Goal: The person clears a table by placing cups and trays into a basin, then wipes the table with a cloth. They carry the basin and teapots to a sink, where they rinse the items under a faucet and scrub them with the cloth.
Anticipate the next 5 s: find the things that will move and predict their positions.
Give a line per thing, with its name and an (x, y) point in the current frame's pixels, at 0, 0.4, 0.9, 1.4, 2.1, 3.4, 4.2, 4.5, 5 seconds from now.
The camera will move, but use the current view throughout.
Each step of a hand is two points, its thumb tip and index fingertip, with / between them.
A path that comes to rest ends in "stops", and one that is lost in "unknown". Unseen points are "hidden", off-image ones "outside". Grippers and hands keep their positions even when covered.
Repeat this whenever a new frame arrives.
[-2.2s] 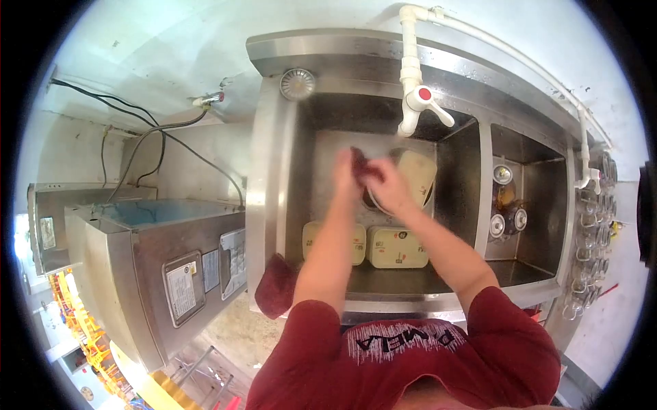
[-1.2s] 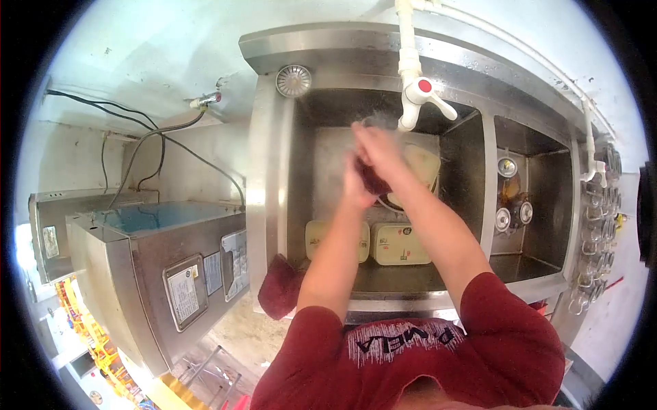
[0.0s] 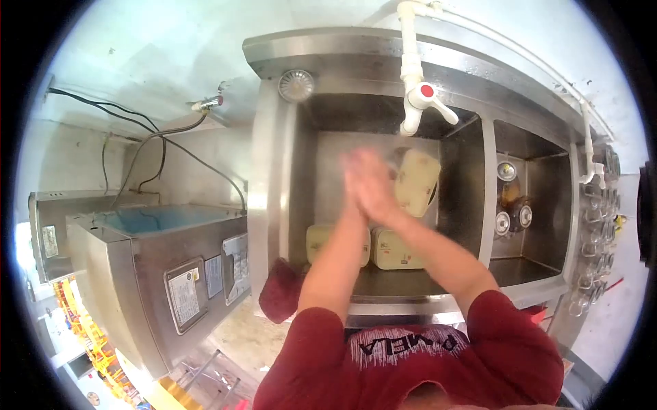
dark red cloth: hidden (374, 167) (411, 151) (390, 167) (374, 175) (378, 158) (386, 149) (379, 158) (402, 171)
left hand: (368, 168)/(377, 152) (368, 157)/(374, 153) (378, 147)/(380, 139) (378, 143)/(379, 137) (373, 156)/(371, 147) (364, 153)/(369, 149) (377, 131)/(384, 131) (377, 138)/(385, 140) (390, 143)/(397, 149)
right hand: (368, 158)/(374, 145) (387, 134)/(386, 141) (385, 139)/(383, 153) (398, 152)/(397, 150) (389, 152)/(391, 151) (384, 142)/(388, 133) (401, 143)/(400, 138) (402, 136)/(394, 139) (459, 125)/(442, 102)

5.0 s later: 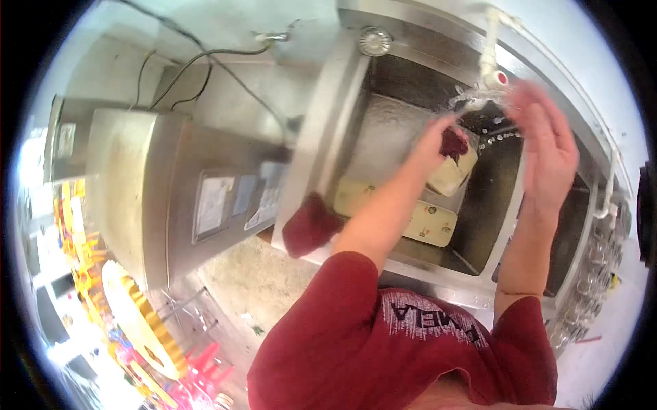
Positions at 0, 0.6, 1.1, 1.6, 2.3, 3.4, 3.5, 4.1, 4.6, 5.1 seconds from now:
dark red cloth: (453, 143) (447, 194) (476, 284) hidden hidden hidden hidden (312, 389) outside outside
left hand: (449, 116)/(453, 124) (442, 160)/(448, 170) (491, 288)/(505, 273) (462, 205)/(453, 195) (452, 181)/(437, 170) (444, 196)/(442, 198) (431, 193)/(431, 194) (313, 402)/(301, 392) outside outside
right hand: (528, 107)/(517, 89) (463, 172)/(452, 156) (486, 266)/(460, 276) (436, 223)/(433, 211) (445, 231)/(445, 215) (421, 188)/(419, 178) (424, 205)/(425, 192) (316, 384)/(310, 378) outside outside

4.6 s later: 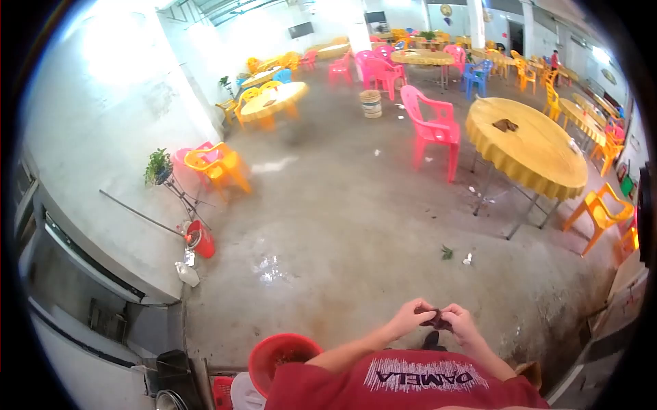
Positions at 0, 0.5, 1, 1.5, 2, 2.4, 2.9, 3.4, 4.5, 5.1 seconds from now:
dark red cloth: (436, 321) (398, 220) (360, 162) (350, 104) (347, 84) (342, 68) (323, 82) (312, 80) (307, 69) (301, 68)
left hand: (433, 313)/(433, 310) (399, 230)/(396, 228) (351, 162)/(352, 163) (344, 105)/(342, 106) (345, 80)/(351, 82) (343, 64)/(350, 64) (321, 82)/(324, 81) (312, 79)/(313, 80) (306, 69)/(307, 70) (301, 71)/(301, 72)
right hand: (443, 315)/(441, 313) (406, 203)/(405, 205) (367, 156)/(362, 155) (355, 104)/(353, 105) (331, 68)/(327, 69) (351, 74)/(350, 74) (375, 97)/(378, 98) (337, 71)/(337, 72) (322, 64)/(321, 64) (316, 65)/(317, 65)

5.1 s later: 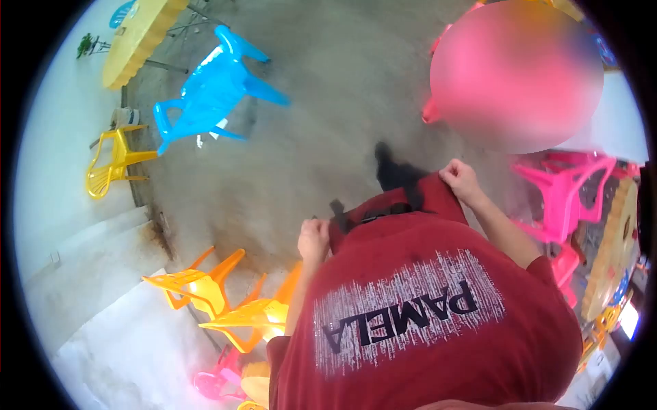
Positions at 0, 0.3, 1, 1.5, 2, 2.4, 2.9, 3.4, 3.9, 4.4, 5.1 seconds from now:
dark red cloth: (333, 255) (301, 185) hidden hidden outside outside outside outside hidden hidden outside
left hand: (328, 225)/(324, 228) (292, 165)/(294, 172) outside outside outside outside outside outside outside outside outside
right hand: (440, 175)/(445, 176) (415, 98)/(420, 99) outside outside outside outside outside outside outside outside outside

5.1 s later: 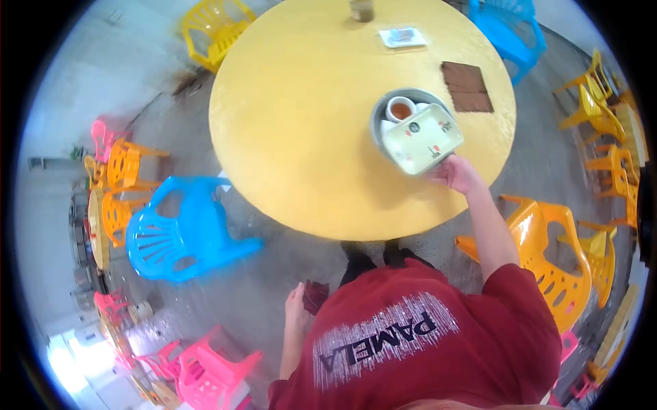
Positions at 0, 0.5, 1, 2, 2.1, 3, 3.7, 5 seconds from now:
dark red cloth: (315, 296) (302, 286) (311, 350) (243, 372) (232, 370) (129, 342) (109, 312) hidden
metal basin with trays and cups: (414, 129) (418, 130) (377, 148) (126, 269) (127, 269) (108, 278) (100, 268) (88, 252)
left hand: (302, 285)/(306, 283) (287, 279)/(290, 274) (298, 348)/(302, 349) (240, 373)/(245, 372) (233, 376)/(231, 372) (128, 349)/(127, 345) (108, 313)/(108, 311) (106, 293)/(107, 293)
right hand: (442, 159)/(432, 152) (431, 155)/(433, 143) (401, 180)/(401, 166) (130, 272)/(132, 275) (128, 272)/(130, 272) (106, 283)/(107, 280) (99, 274)/(99, 271) (87, 257)/(88, 256)

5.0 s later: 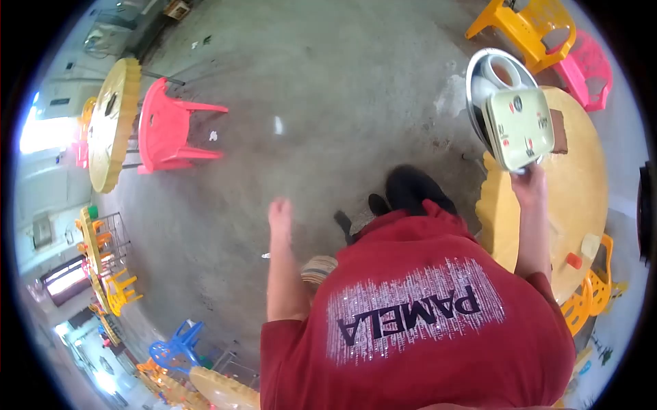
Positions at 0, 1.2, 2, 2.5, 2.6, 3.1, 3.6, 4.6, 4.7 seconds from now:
metal basin with trays and cups: (508, 111) outside outside outside outside hidden outside hidden hidden
left hand: (286, 202)/(285, 199) (220, 3)/(222, 6) (182, 15)/(183, 18) outside outside outside outside outside outside
right hand: (524, 154)/(520, 145) outside outside outside outside unknown

